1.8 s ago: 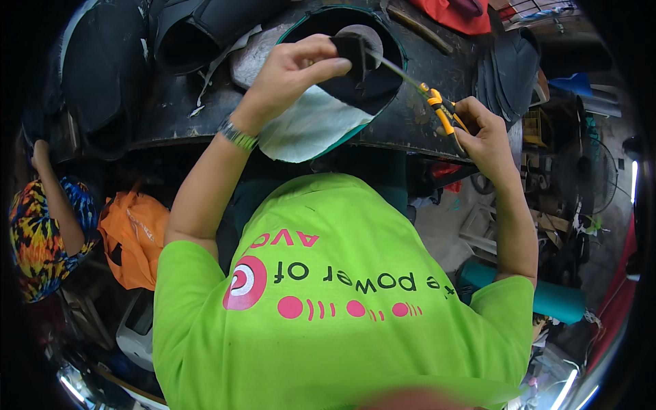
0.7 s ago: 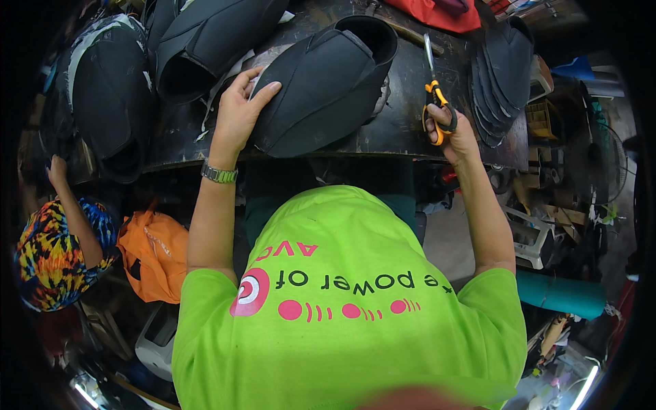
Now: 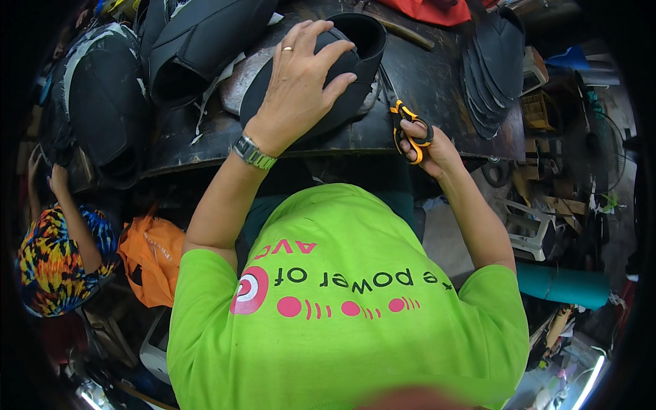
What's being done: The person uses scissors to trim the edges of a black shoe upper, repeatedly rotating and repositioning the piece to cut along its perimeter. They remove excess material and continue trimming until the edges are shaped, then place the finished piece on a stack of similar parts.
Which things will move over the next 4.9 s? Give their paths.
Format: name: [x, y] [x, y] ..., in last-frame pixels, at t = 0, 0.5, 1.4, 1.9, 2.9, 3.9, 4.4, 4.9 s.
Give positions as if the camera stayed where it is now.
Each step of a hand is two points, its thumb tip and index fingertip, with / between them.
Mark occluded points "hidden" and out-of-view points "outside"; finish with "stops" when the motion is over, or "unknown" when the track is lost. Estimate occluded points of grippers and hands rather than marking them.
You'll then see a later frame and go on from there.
orange and black scissors: [398, 109] [395, 108] [374, 158] [369, 163] [378, 171] [381, 174] [390, 170] [392, 164]
black shoe upper: [318, 80] [309, 77] [320, 110] [319, 108] [319, 114] stops
left hand: [349, 76]/[350, 46] [368, 70]/[363, 48] [350, 135]/[349, 98] [350, 139]/[352, 107] [345, 141]/[350, 112] [341, 143]/[350, 119] [341, 143]/[350, 119] [333, 135]/[339, 109]
right hand: [403, 120]/[404, 131] [399, 121]/[401, 132] [396, 188]/[358, 173] [368, 179]/[351, 175] [365, 183]/[362, 174] [361, 180]/[361, 169] [367, 175]/[370, 168] [389, 180]/[404, 171]

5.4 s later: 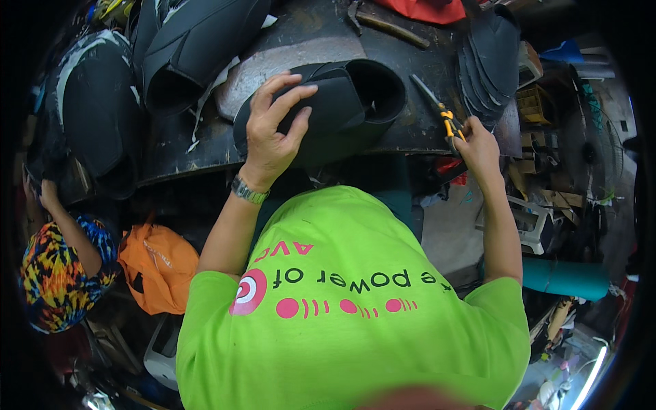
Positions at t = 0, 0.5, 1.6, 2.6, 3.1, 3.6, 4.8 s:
orange and black scissors: [446, 114] [435, 100] stops
black shoe upper: [321, 110] [357, 114] [493, 43] [487, 36] [491, 32] [496, 43] [496, 43]
black shoe upper with frayed white lining: [201, 51] [201, 51] [201, 51] [201, 51] [208, 38] [307, 117] [324, 109]
left hand: [308, 114]/[311, 89] [328, 137]/[316, 92] [326, 121]/[327, 101] [310, 110]/[303, 84] [202, 62]/[198, 49] [293, 79]/[282, 71] [336, 81]/[332, 45]
right hand: [454, 138]/[465, 130] [400, 97]/[405, 77] [511, 6]/outside [489, 26]/[505, 20] [479, 45]/[501, 37] [379, 71]/[322, 97] [360, 113]/[366, 117]

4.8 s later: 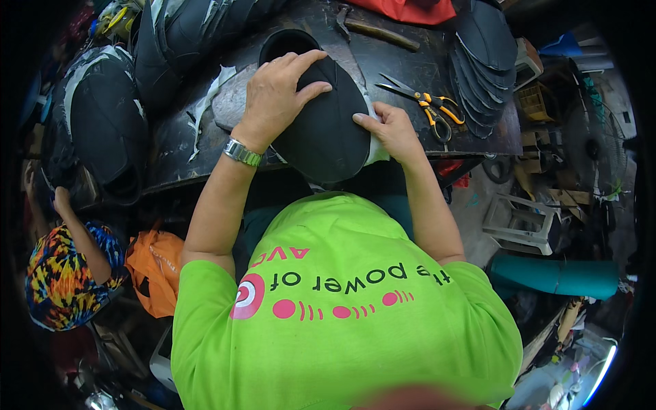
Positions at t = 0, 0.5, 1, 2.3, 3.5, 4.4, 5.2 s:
black shoe upper with frayed white lining: [320, 115] [333, 90] [331, 124] [306, 124] [301, 128] [310, 119] [295, 122]
left hand: [327, 87]/[321, 52] [281, 95]/[267, 62] [294, 96]/[307, 91] [273, 76]/[277, 61] [256, 84]/[262, 69] [265, 70]/[269, 43] [276, 80]/[280, 66]
right hand: [354, 117]/[361, 121] [395, 107]/[391, 76] [358, 58]/[342, 45] [362, 119]/[354, 102] [357, 110]/[354, 101] [362, 82]/[329, 86] [335, 119]/[336, 85]

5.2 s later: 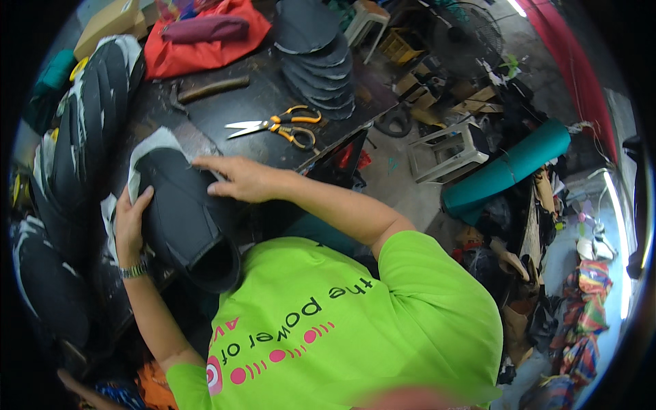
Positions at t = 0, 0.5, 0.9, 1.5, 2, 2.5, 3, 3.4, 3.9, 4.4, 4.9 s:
black shoe upper with frayed white lining: [187, 213] [188, 212] [185, 215] [159, 217] [137, 228] [130, 232] [125, 231] [121, 230] [139, 216] [260, 215] [282, 247]
left hand: [150, 189]/[149, 173] [149, 192]/[147, 177] [142, 193]/[138, 179] [117, 191]/[115, 180] [101, 196]/[99, 191] [94, 197]/[96, 195] [92, 196]/[93, 194] [90, 194]/[92, 193] [87, 183]/[98, 173] [167, 206]/[189, 193] [211, 230]/[233, 220]
right hand: [210, 194]/[196, 163] [289, 233]/[294, 228] [321, 259]/[320, 255] [349, 285]/[352, 283] [352, 288]/[354, 289] [351, 288]/[354, 287] [351, 287]/[355, 286] [353, 285]/[355, 286] [336, 232]/[322, 225] [332, 240]/[307, 227] [339, 257]/[303, 214]

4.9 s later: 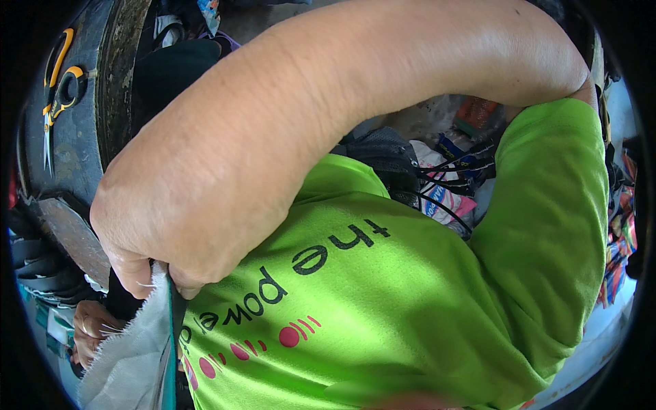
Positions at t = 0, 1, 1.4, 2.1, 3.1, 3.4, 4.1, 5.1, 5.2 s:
orange and black scissors: [48, 114] [48, 114] [48, 114] [48, 114] [48, 114] [48, 114] [48, 114] [68, 114] [89, 162]
black shoe upper with frayed white lining: [144, 348] [148, 370] [149, 373] [161, 366] [137, 305] [109, 299] [101, 260] [121, 253] [118, 257]
left hand: [117, 351]/[111, 338] [132, 368]/[127, 360] [135, 375]/[129, 369] [128, 384]/[132, 388] [135, 318]/[115, 313] [116, 315]/[95, 309] [79, 275]/[66, 263] [93, 287]/[84, 286] [94, 292]/[85, 291]
right hand: [200, 300]/[124, 263] [210, 325]/[155, 293] [211, 329]/[164, 298] [209, 325]/[186, 295] [138, 322]/[123, 316] [99, 301]/[72, 299] [70, 251]/[52, 226] [88, 93]/[84, 95] [119, 166]/[102, 151]

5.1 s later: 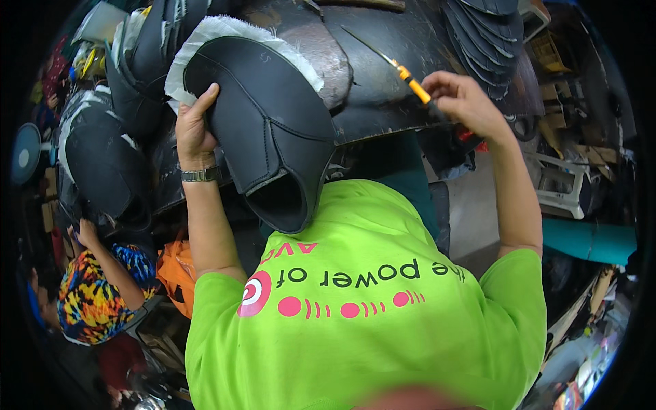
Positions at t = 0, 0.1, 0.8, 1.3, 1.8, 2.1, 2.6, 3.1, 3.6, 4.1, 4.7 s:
orange and black scissors: [404, 74] [381, 100] [379, 117] [382, 123] [355, 143] [356, 144] [358, 147] [355, 158] [351, 140] [348, 136] [343, 140]
black shoe upper with frayed white lining: [264, 125] [263, 123] [255, 119] [256, 121] [264, 127] [269, 134] [272, 141] stops
left hand: [212, 87]/[206, 73] [207, 90]/[201, 74] [191, 100]/[189, 89] [191, 103]/[188, 91] [196, 104]/[191, 88] [203, 105]/[200, 89] [206, 107]/[204, 92] [207, 109]/[207, 97] [220, 104]/[220, 89] [227, 96]/[229, 77] [236, 106]/[240, 78]
right hand: [437, 106]/[424, 94] [404, 138]/[397, 116] [378, 161]/[392, 119] [385, 159]/[388, 141] [360, 184]/[355, 162] [365, 182]/[351, 157] [360, 186]/[355, 159] [365, 194]/[360, 182] [361, 178]/[344, 162] [358, 168]/[345, 159] [363, 174]/[341, 164]

